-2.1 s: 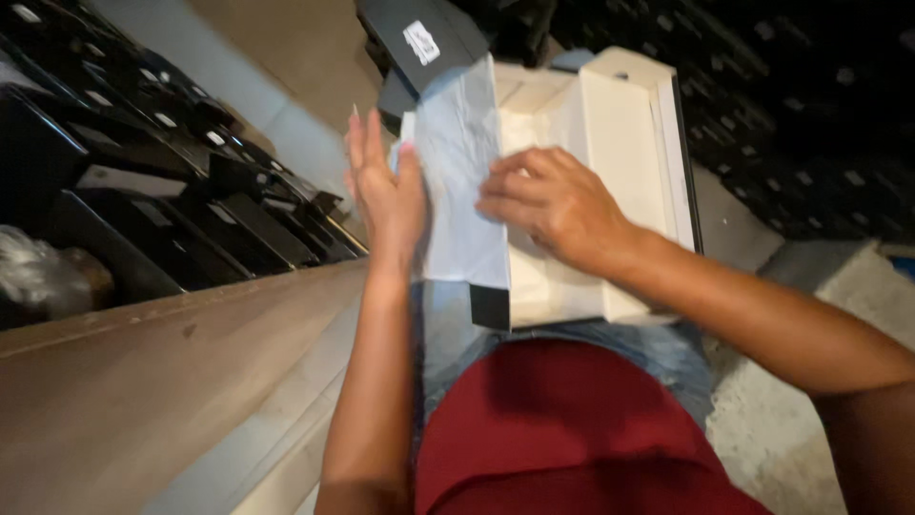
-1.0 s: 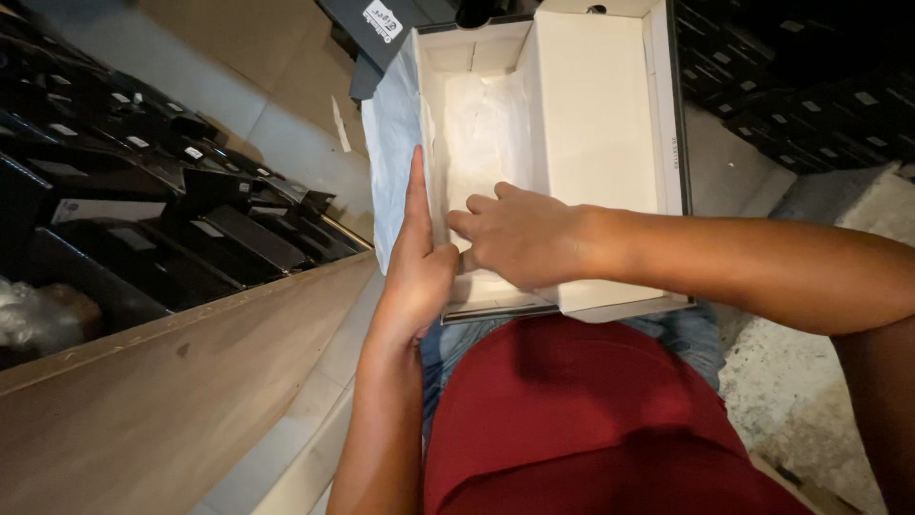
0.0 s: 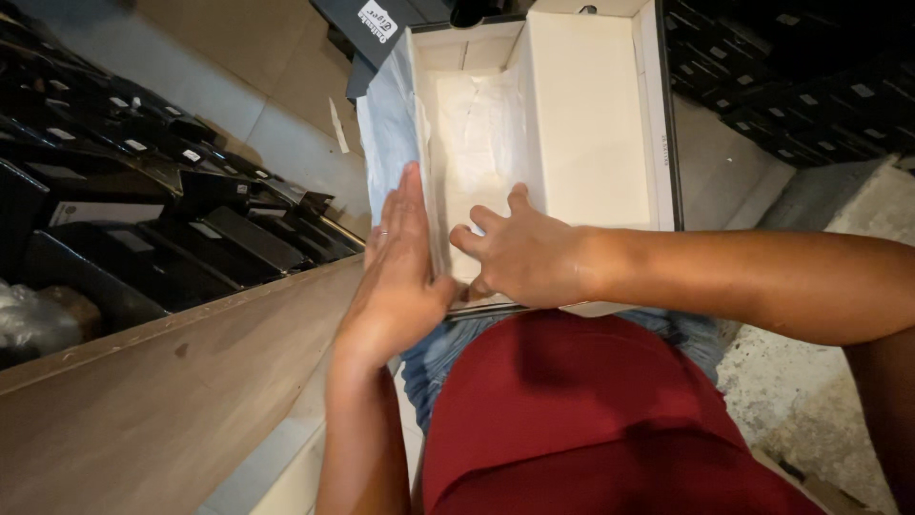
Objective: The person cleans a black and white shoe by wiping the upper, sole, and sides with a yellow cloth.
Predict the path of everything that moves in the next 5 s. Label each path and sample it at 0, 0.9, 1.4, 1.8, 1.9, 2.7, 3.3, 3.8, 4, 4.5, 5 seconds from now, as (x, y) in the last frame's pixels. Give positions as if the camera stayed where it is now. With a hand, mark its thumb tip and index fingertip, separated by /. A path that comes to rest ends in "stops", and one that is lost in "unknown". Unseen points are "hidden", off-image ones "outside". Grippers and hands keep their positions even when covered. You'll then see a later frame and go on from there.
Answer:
open shoebox with white interior: (540, 157) (542, 157) (548, 155) (554, 159) (554, 162) (500, 151) outside outside outside (387, 4) (387, 4)
white tissue paper sheet: (436, 160) (460, 168) (470, 158) (484, 188) (486, 187) (429, 182) (331, 29) (336, 23) (354, 36) stops
left hand: (444, 290)/(410, 178) (429, 150)/(453, 81) (432, 182)/(433, 59) (437, 188)/(437, 62) (439, 187)/(440, 62) (381, 191)/(340, 118) (268, 14)/outside (316, 18)/outside (335, 29)/(294, 13) (361, 55)/(321, 31) outside
right hand: (500, 290)/(469, 307) (468, 274)/(490, 278) (508, 284)/(479, 279) (507, 148)/(511, 149) (503, 135)/(507, 131) (586, 61)/(569, 41) outside outside (505, 7)/outside outside (572, 73)/(568, 86)

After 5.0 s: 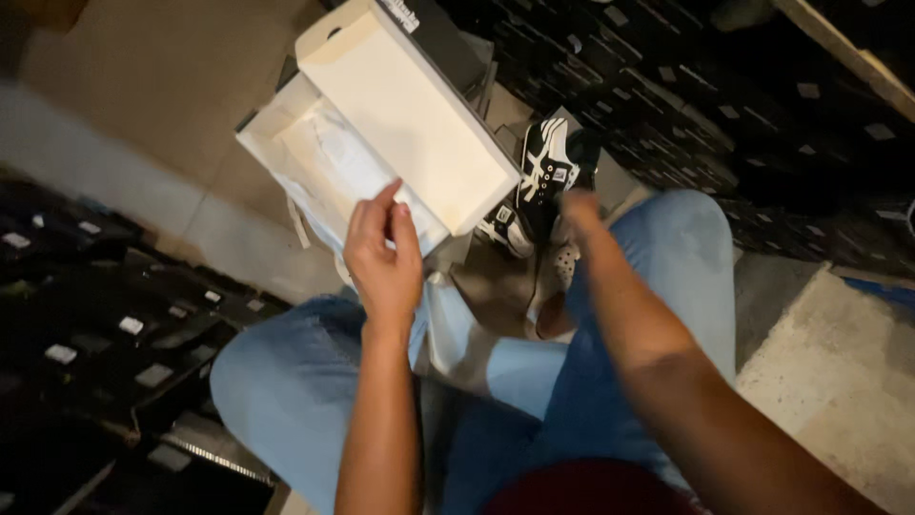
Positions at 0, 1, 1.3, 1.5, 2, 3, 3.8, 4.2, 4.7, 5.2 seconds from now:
open shoebox with white interior: (375, 136) (375, 136) (375, 136) (375, 136) (375, 136) (391, 163) (419, 167) (441, 156) (425, 120) (405, 67)
white tissue paper sheet: (336, 172) (336, 172) (336, 172) (336, 172) (336, 172) (319, 197) (353, 216) (361, 197) (352, 161) (320, 136)
black sneaker with white stripes: (579, 164) (603, 139) (630, 171) (634, 216) outside outside outside outside outside outside
left hand: (399, 211)/(399, 190) (470, 215)/(476, 196) (478, 221)/(484, 204) (481, 241)/(489, 226) (534, 330)/(500, 269) (453, 269)/(448, 237) (493, 273)/(485, 247) (456, 251)/(460, 214) (471, 218)/(469, 215) (458, 200)/(434, 206)
right hand: (562, 194)/(557, 204) (586, 174)/(585, 173) (613, 186)/(618, 172) (615, 191)/(618, 178) (647, 411)/(643, 352) (660, 436)/(666, 380) (682, 456)/(683, 387) (665, 476)/(669, 402) (661, 453)/(668, 392) (651, 449)/(656, 387)

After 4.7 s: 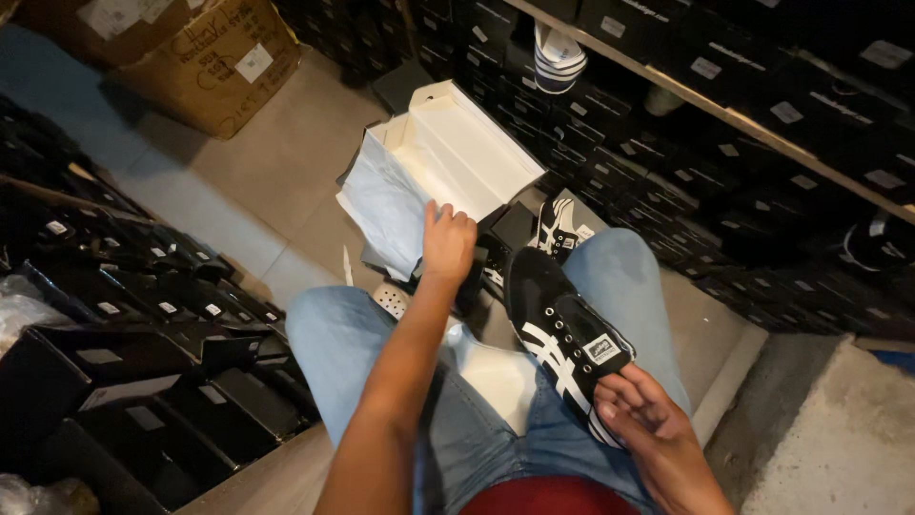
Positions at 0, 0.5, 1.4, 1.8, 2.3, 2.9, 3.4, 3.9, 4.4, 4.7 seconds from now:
open shoebox with white interior: (440, 169) (426, 131) (408, 169) (405, 186) stops
white tissue paper sheet: (389, 193) (369, 171) (366, 201) (367, 220) stops
black sneaker with white stripes: (568, 340) (558, 339) (562, 335) (565, 332) (574, 342) (579, 398) (559, 407) (579, 410) (544, 392) (548, 380)
left hand: (471, 241)/(469, 239) (455, 214)/(439, 220) (429, 260)/(423, 267) (451, 275)/(438, 253) (539, 299)/(532, 264) (525, 345)/(527, 307) (493, 345)/(496, 305) (522, 360)/(532, 322) (484, 348)/(484, 312) (488, 344)/(485, 305)
right hand: (610, 421)/(623, 377) (605, 423)/(616, 377) (604, 418)/(613, 371) (608, 417)/(617, 368) (629, 439)/(639, 441) (598, 488)/(593, 455) outside/(572, 442) (586, 472)/(562, 439) (616, 433)/(561, 407) (628, 408)/(562, 381)

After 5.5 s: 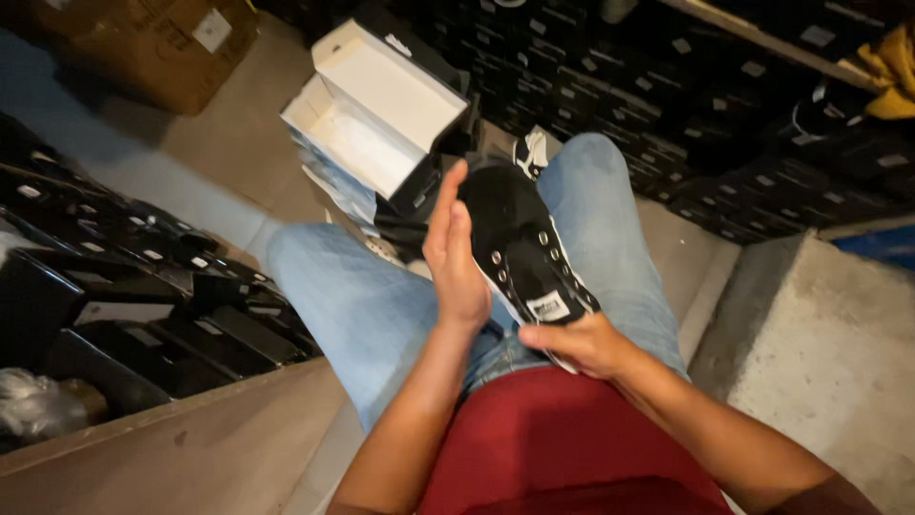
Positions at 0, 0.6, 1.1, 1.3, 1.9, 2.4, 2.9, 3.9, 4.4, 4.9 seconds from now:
black sneaker with white stripes: (523, 255) (514, 235) (574, 243) (575, 178) (529, 194) (541, 226) (550, 261) (568, 262) (572, 252) (560, 255)
yellow cloth: (889, 72) (889, 72) (889, 72) (889, 72) (889, 72) (889, 72) (889, 72) (909, 55) (902, 60) (809, 134)
left hand: (457, 206)/(458, 168) (458, 184)/(453, 159) (563, 214)/(541, 171) (610, 284)/(607, 254) (539, 195)/(551, 205) (559, 241)/(560, 241) (575, 295)/(579, 282) (538, 254)/(560, 251) (563, 247)/(565, 259) (565, 270)/(568, 251)
right hand: (527, 334)/(515, 291) (569, 344)/(550, 287) (610, 248)/(582, 200) (609, 220)/(605, 163) (555, 250)/(570, 224) (654, 181)/(628, 169) (637, 225)/(624, 201) outside outside unknown

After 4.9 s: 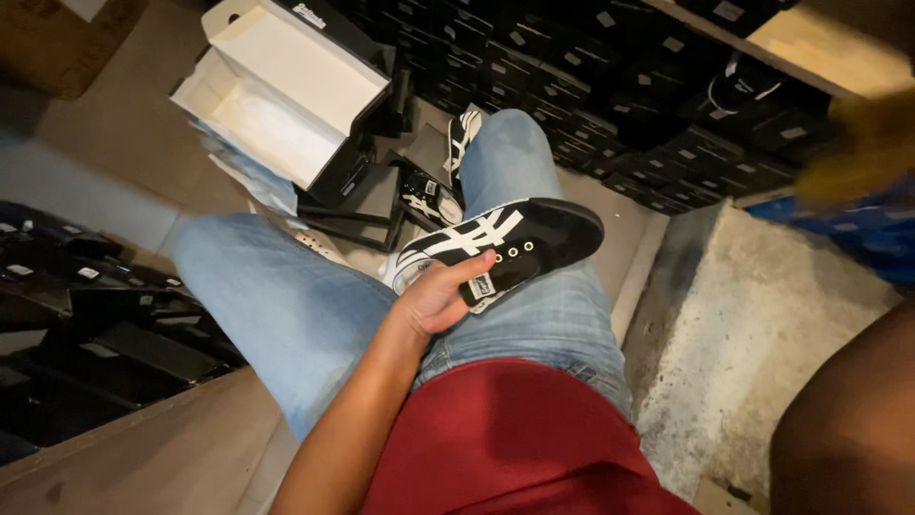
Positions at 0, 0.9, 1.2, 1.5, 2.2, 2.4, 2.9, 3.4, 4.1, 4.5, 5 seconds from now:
black sneaker with white stripes: (497, 250) (477, 250) (480, 257) (471, 251) (476, 254) (478, 251) (477, 259) (476, 261) (492, 282) (531, 287) (538, 276)
yellow cloth: (744, 108) (587, 255) (558, 257) (568, 272) (553, 267) (569, 274) (555, 278) (549, 289) (565, 337) (586, 356) (614, 371)
left hand: (503, 266)/(506, 246) (482, 264)/(483, 256) (496, 264)/(486, 255) (481, 267)/(479, 258) (506, 266)/(485, 269) (492, 272)/(481, 269) (498, 283)/(484, 280) (547, 286)/(499, 310) (558, 310)/(514, 306) (581, 323)/(550, 313) (531, 265)/(543, 299)

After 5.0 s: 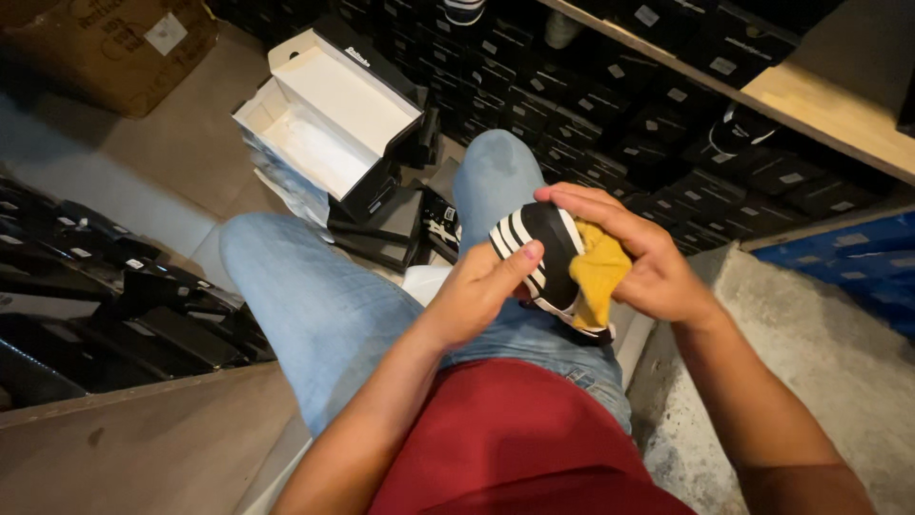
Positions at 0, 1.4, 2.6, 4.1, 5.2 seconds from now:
black sneaker with white stripes: (546, 265) (522, 235) (573, 225) (548, 236) (522, 265)
yellow cloth: (598, 272) (565, 304) (611, 287) (650, 249) (616, 244)
left hand: (540, 256)/(551, 291) (527, 264)/(521, 300) (557, 295)/(564, 291) (519, 300)/(521, 311) (519, 321)/(515, 331)
right hand: (575, 289)/(553, 207) (555, 301)/(576, 299) (605, 280)/(633, 235) (655, 240)/(656, 187) (623, 230)/(617, 220)

